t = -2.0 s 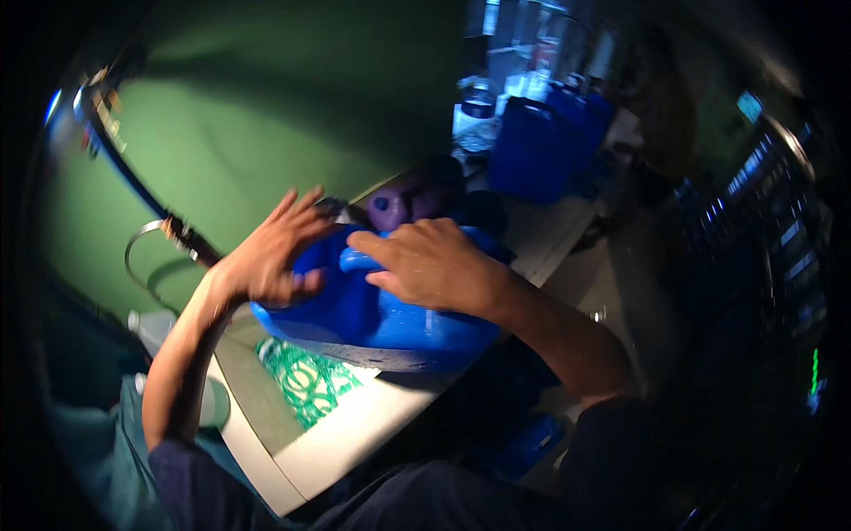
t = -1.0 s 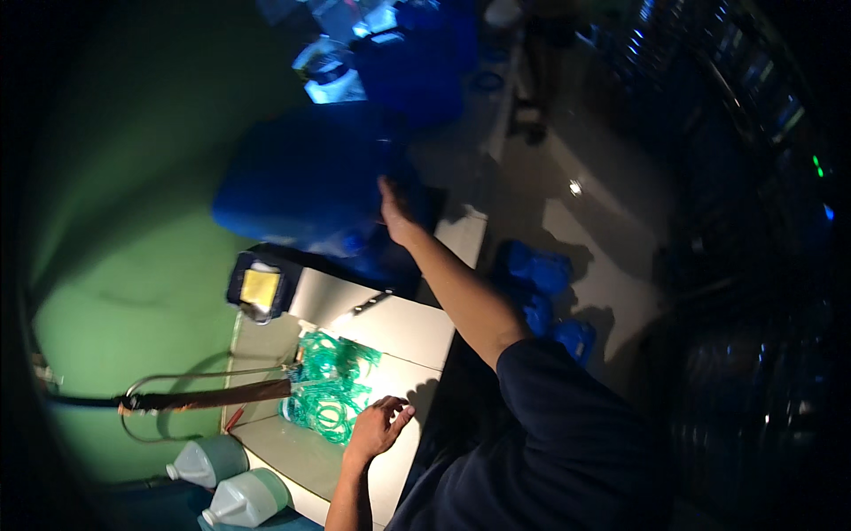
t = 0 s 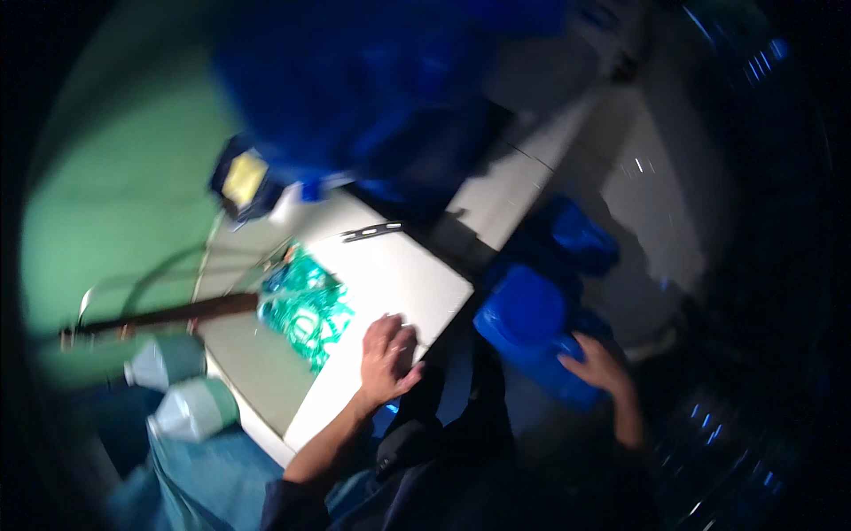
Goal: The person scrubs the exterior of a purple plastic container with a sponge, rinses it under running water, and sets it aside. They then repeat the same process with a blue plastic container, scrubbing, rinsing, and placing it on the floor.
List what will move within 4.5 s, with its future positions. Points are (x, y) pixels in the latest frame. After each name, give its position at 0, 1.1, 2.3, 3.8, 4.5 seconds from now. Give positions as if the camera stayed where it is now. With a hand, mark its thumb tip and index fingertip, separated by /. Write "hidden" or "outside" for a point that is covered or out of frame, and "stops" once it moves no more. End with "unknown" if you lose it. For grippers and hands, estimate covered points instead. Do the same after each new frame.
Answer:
blue plastic jerrycan: (545, 339) (258, 371) (266, 352) (270, 344) (273, 349)
large blue screw cap: (528, 305) (262, 322) (276, 306) (282, 292) (294, 306)
left hand: (421, 366)/(410, 331) (264, 386)/(240, 374) (253, 362)/(250, 361) (266, 361)/(267, 354) (256, 353)/(258, 357)
right hand: (559, 358)/(566, 340) (259, 341)/(266, 311) (272, 342)/(267, 322) (274, 344)/(264, 323) (320, 331)/(290, 322)

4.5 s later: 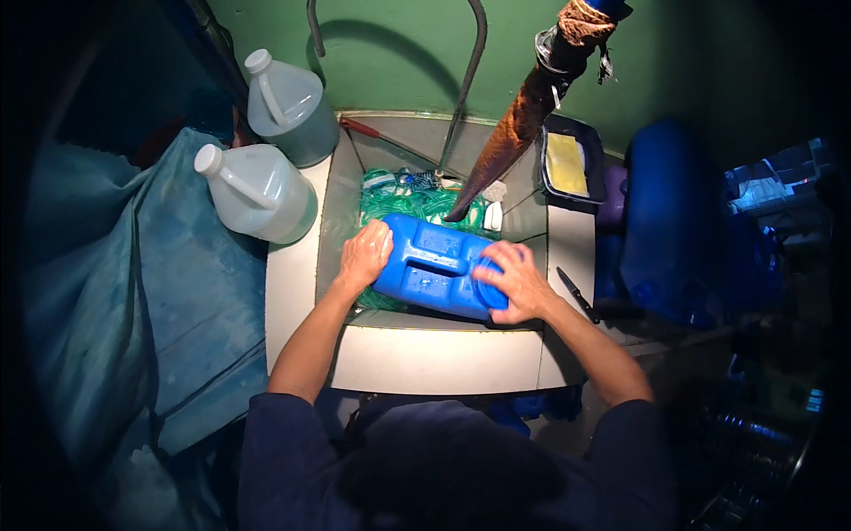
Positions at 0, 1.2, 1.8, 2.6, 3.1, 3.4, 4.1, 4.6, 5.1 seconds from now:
blue plastic jerrycan: (439, 268) (454, 259) (457, 261) (446, 258) (445, 258) (444, 258) (455, 246) (448, 255) (410, 277)
yellow sponge: (566, 165) (558, 150) (482, 270) (434, 274) (383, 252) (386, 223) (473, 299) (496, 245) (443, 262)
large blue screw cap: (505, 276) (507, 266) (527, 264) (519, 259) (523, 258) (526, 262) (534, 266) (502, 286) (499, 327)
left hand: (391, 234)/(385, 236) (454, 269)/(434, 250) (449, 259)/(441, 245) (446, 282)/(448, 258) (418, 276)/(400, 250) (395, 223)/(404, 211) (424, 274)/(451, 272) (454, 264)/(451, 244) (437, 341)/(435, 337)
right hand: (496, 310)/(489, 279) (544, 176)/(547, 146) (487, 245)/(488, 233) (460, 255)/(461, 241) (459, 263)/(466, 245) (465, 263)/(472, 246) (470, 248)/(479, 228) (506, 269)/(508, 237) (440, 265)/(421, 235)

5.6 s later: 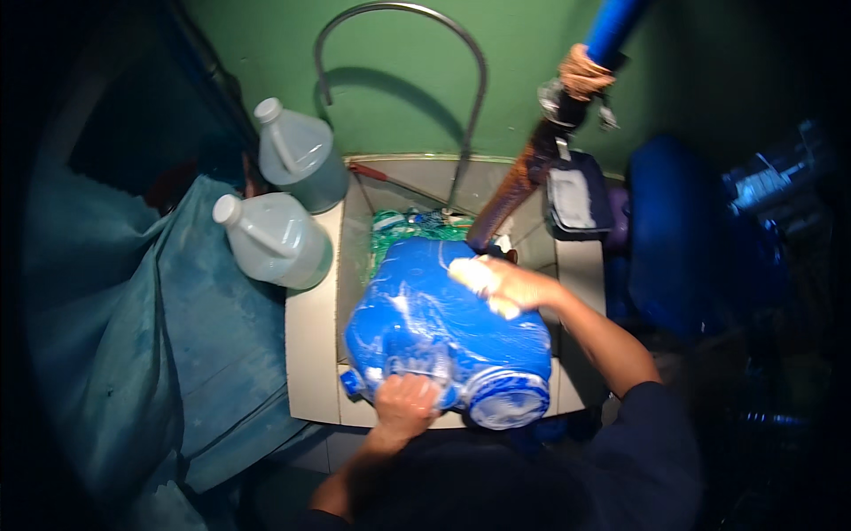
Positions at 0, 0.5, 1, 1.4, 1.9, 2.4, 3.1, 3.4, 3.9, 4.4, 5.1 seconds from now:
blue plastic jerrycan: (445, 329) (440, 318) (449, 298) (454, 275) (471, 272) (471, 278) (477, 281) (479, 282) (471, 280) (474, 280) (486, 276)
yellow sponge: (484, 287) (524, 263) (542, 298) (576, 181) (570, 195) stops
blue hose with brown cloth sleeve: (529, 166) (529, 166) (529, 166) (529, 166) (518, 168) (519, 190) (511, 192) (489, 191) (520, 189) (507, 183) (509, 186)
large blue screw cap: (508, 401) (375, 356) (394, 306) (488, 269) (535, 256) (539, 263) (538, 260) (542, 257) (539, 267) (536, 265) (533, 264)
left hand: (435, 400)/(433, 392) (357, 362)/(346, 351) (382, 347)/(384, 329) (437, 288)/(426, 273) (416, 271)/(416, 250) (434, 272)/(429, 252) (409, 257)/(409, 259) (416, 272)/(414, 264) (409, 293)/(419, 273) (427, 274)/(418, 266) (475, 272)/(472, 248)
right hand: (475, 285)/(466, 268) (523, 239)/(511, 246) (546, 290)/(529, 287) (566, 193)/(589, 185) (431, 223)/(444, 231) (440, 254)/(452, 242) (437, 259)/(425, 243) (416, 266)/(425, 261) (437, 253)/(451, 235) (434, 259)/(439, 251) (435, 260)/(447, 251)

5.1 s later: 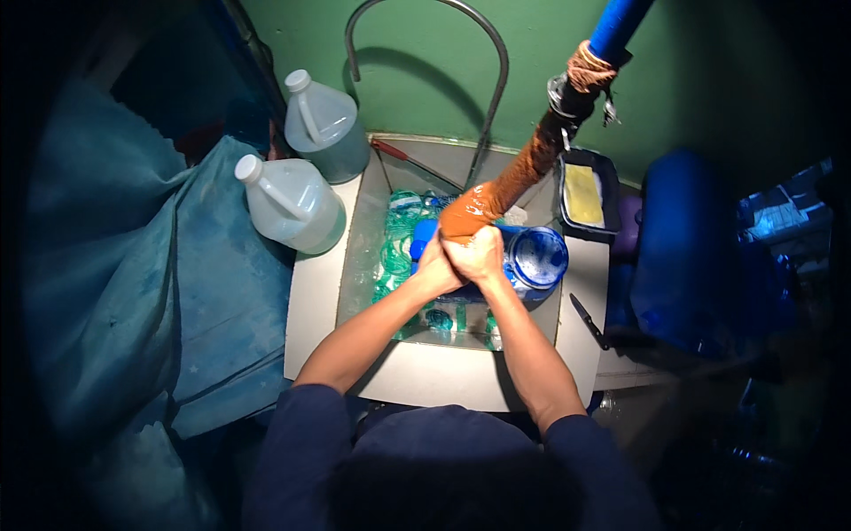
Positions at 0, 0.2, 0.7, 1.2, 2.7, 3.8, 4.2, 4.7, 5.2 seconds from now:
blue plastic jerrycan: (489, 263) (476, 257) (447, 251) (446, 266) (441, 256) (429, 250) (439, 270) (488, 255) (566, 300)
blue hose with brown cloth sleeve: (519, 175) (525, 165) (511, 180) (531, 165) (538, 179) (536, 156) (532, 166) (515, 145) (515, 145)
large blue screw cap: (537, 258) (544, 240) (481, 182) (497, 260) (493, 256) (492, 317) (492, 317) hidden hidden
left hand: (479, 257)/(479, 233) (483, 259)/(475, 241) (454, 211)/(420, 212) (464, 274)/(433, 263) (448, 256)/(434, 239) (361, 252)/(350, 245) (463, 270)/(439, 255) (448, 180)/(446, 166) (458, 290)/(466, 283)
right hand: (440, 239)/(454, 233) (477, 255)/(493, 246) (467, 259)/(491, 251) (488, 223)/(498, 222) (478, 206)/(487, 205) (538, 233)/(532, 226) (521, 233)/(534, 219) (511, 285)/(517, 253) (665, 342)/(642, 264)

